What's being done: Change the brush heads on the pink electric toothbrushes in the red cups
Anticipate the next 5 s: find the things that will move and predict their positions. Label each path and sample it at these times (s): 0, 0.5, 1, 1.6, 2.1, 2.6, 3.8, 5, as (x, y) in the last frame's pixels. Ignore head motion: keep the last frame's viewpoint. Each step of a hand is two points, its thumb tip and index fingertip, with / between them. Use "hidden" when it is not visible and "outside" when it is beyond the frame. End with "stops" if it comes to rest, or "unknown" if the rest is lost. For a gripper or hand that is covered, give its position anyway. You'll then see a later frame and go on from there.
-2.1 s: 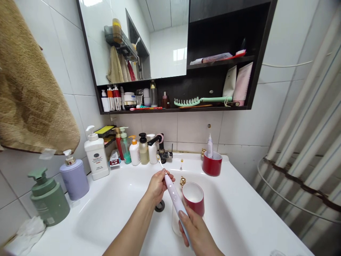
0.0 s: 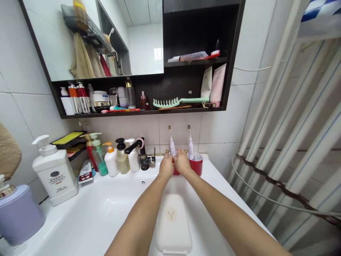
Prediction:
pink electric toothbrush with cartoon print: (191, 149) (191, 149) (191, 149) (191, 149) (191, 149) (191, 150) (171, 209) (155, 249)
red cup with gold ornament: (196, 164) (196, 164) (196, 164) (196, 164) (196, 164) (192, 164) (177, 215) (179, 213)
white brush head with grayish bristles: (189, 131) (189, 131) (189, 131) (189, 131) (189, 131) (189, 130) (155, 162) (133, 192)
left hand: (175, 160)/(177, 161) (170, 160)/(165, 146) (197, 176)/(178, 145) unknown
right hand: (175, 156)/(174, 151) (187, 167)/(188, 150) (212, 171)/(205, 147) (233, 172)/(237, 213) (205, 177)/(202, 194) (192, 164)/(196, 158) (179, 233)/(177, 228) outside

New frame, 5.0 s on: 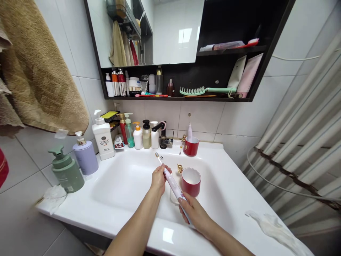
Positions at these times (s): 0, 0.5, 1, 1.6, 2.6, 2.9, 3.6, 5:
pink electric toothbrush with cartoon print: (176, 191) (178, 193) (176, 191) (183, 186) (192, 180) (189, 180) (183, 189) (187, 188)
white brush head with grayish bristles: (159, 159) (158, 159) (158, 159) (161, 159) (177, 147) stops
white brush head with yellow bristles: (181, 149) (181, 149) (181, 149) (181, 149) (181, 149) (174, 150) (162, 154) (172, 151)
left hand: (164, 164)/(166, 167) (163, 164)/(165, 167) (164, 164)/(166, 166) (164, 162)/(166, 165) (183, 149)/(182, 151) (176, 154)/(175, 155) (170, 157)/(168, 161) (178, 158)/(179, 163)
right hand: (179, 197)/(180, 204) (180, 197)/(180, 206) (181, 198)/(180, 204) (187, 195)/(185, 202) (195, 188)/(185, 181) (193, 189)/(186, 183) (185, 191)/(185, 201) (188, 190)/(186, 200)

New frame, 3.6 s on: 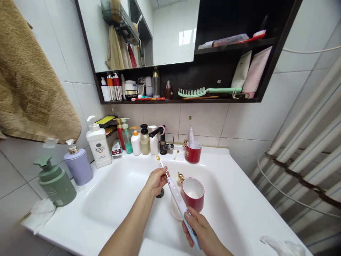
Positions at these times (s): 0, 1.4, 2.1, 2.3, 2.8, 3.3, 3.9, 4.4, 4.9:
plain pink and blue electric toothbrush: (191, 139) (191, 139) (191, 139) (191, 139) (191, 139) (191, 139) (191, 147) (187, 174) (205, 177)
pink electric toothbrush with cartoon print: (181, 206) (185, 206) (198, 169) (194, 176) (216, 157) (215, 144) (210, 143) stops
red cup with gold ornament: (193, 152) (193, 152) (193, 152) (193, 152) (193, 152) (193, 152) (193, 162) (194, 200) (192, 191)
red cup with gold ornament: (193, 194) (193, 194) (194, 199) (195, 200) (212, 177) (214, 160) (212, 158) stops
white brush head with tan bristles: (190, 122) (190, 122) (190, 122) (190, 122) (190, 122) (190, 122) (190, 126) (184, 150) (209, 129)
white brush head with yellow bristles: (160, 162) (170, 159) (201, 137) (191, 147) (220, 134) (214, 123) (208, 123) stops
left hand: (168, 167)/(165, 171) (176, 168)/(177, 174) (192, 201)/(193, 195) (192, 203)/(194, 198) (212, 177)/(218, 175) (212, 158)/(215, 157) (191, 164)/(195, 163) (190, 200)/(196, 195) (181, 185)/(183, 181)
right hand: (183, 210)/(184, 222) (187, 209)/(185, 221) (195, 171)/(194, 167) (192, 177)/(191, 177) (212, 160)/(210, 161) (212, 146)/(211, 145) (216, 145)/(217, 141) (188, 176)/(187, 175) (202, 170)/(198, 173)

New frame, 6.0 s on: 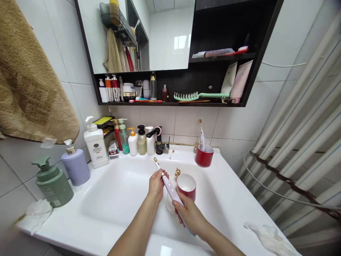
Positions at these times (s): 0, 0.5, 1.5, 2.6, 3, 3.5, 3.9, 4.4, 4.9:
plain pink and blue electric toothbrush: (175, 199) (176, 201) (179, 188) (181, 189) (177, 197) (178, 196) (181, 199) (182, 199) (190, 164)
white brush head with tan bristles: (157, 164) (158, 164) (171, 159) (177, 153) stops
white brush head with grayish bristles: (172, 154) (172, 154) (172, 154) (161, 154) (161, 161) (162, 159) (164, 160) (167, 159) (202, 131)
left hand: (162, 169)/(163, 171) (162, 169)/(163, 172) (171, 158)/(169, 159) (167, 160)/(166, 162) (166, 166)/(164, 168) (168, 166)/(166, 169) (171, 168)/(170, 171) (174, 167)/(175, 172) (180, 182)/(180, 178)
right hand: (173, 200)/(170, 201) (174, 200)/(171, 202) (180, 196)/(175, 192) (182, 195)/(177, 189) (177, 200)/(173, 196) (178, 199)/(174, 192) (178, 198)/(174, 190) (179, 196)/(174, 191) (187, 162)/(185, 161)

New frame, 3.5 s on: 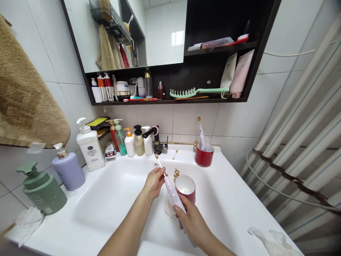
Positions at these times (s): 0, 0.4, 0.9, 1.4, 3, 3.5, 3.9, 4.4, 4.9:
plain pink and blue electric toothbrush: (176, 201) (178, 204) (179, 205) (188, 166) (186, 138) stops
pink electric toothbrush with cartoon print: (202, 140) (202, 140) (202, 140) (202, 140) (202, 140) (202, 140) (202, 140) (203, 142) (182, 175)
red cup with gold ornament: (185, 189) (185, 189) (185, 189) (186, 193) (185, 152) stops
red cup with gold ornament: (204, 155) (204, 155) (204, 155) (204, 155) (204, 155) (204, 155) (204, 155) (205, 157) (191, 192)
white brush head with grayish bristles: (159, 161) (161, 162) (163, 161) (201, 130) (187, 121) stops
white brush head with yellow bristles: (200, 122) (200, 122) (200, 122) (200, 122) (200, 122) (200, 122) (200, 122) (201, 123) (172, 151)
left hand: (165, 168)/(163, 171) (168, 170)/(167, 173) (170, 170)/(172, 175) (178, 185)/(178, 181) (188, 134)/(174, 117) (175, 124)/(194, 148) (173, 156)/(183, 181) (178, 186)/(178, 198) (185, 167)/(184, 161)
right hand: (175, 205)/(172, 196) (175, 203)/(171, 194) (175, 201)/(171, 195) (185, 164)/(183, 162) (204, 138)/(213, 123) (227, 131)/(211, 149) (203, 144)/(201, 161) (204, 154)/(205, 156) (191, 195)/(192, 195)

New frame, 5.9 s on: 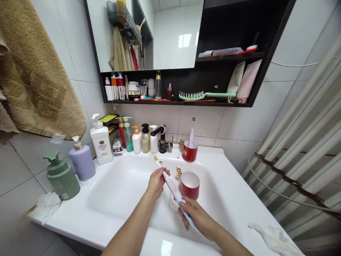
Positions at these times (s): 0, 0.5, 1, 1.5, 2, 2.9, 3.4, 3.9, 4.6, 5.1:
pink electric toothbrush with cartoon print: (176, 195) (173, 191) (172, 190) (174, 194) (179, 185) (185, 184) (179, 191) (181, 192) (181, 193) (180, 189)
white brush head with tan bristles: (179, 154) (179, 154) (179, 154) (179, 154) (179, 154) (166, 153) (159, 157) (162, 156) stops
white brush head with yellow bristles: (158, 162) (156, 161) (155, 162) (153, 164) (174, 151) stops
left hand: (164, 168)/(165, 169) (162, 168)/(163, 169) (161, 169)/(162, 169) (157, 169)/(158, 170) (172, 158)/(173, 158) (169, 158)/(170, 161) (165, 162)/(163, 164) (168, 163)/(165, 167) (169, 163)/(169, 165) (170, 163)/(169, 167)
right hand: (179, 201)/(180, 208) (177, 201)/(178, 207) (177, 203)/(178, 207) (178, 206)/(179, 212) (181, 199)/(176, 194) (187, 195)/(182, 189) (181, 197)/(181, 203) (181, 197)/(181, 204) (181, 197)/(180, 204) (181, 198)/(178, 196)

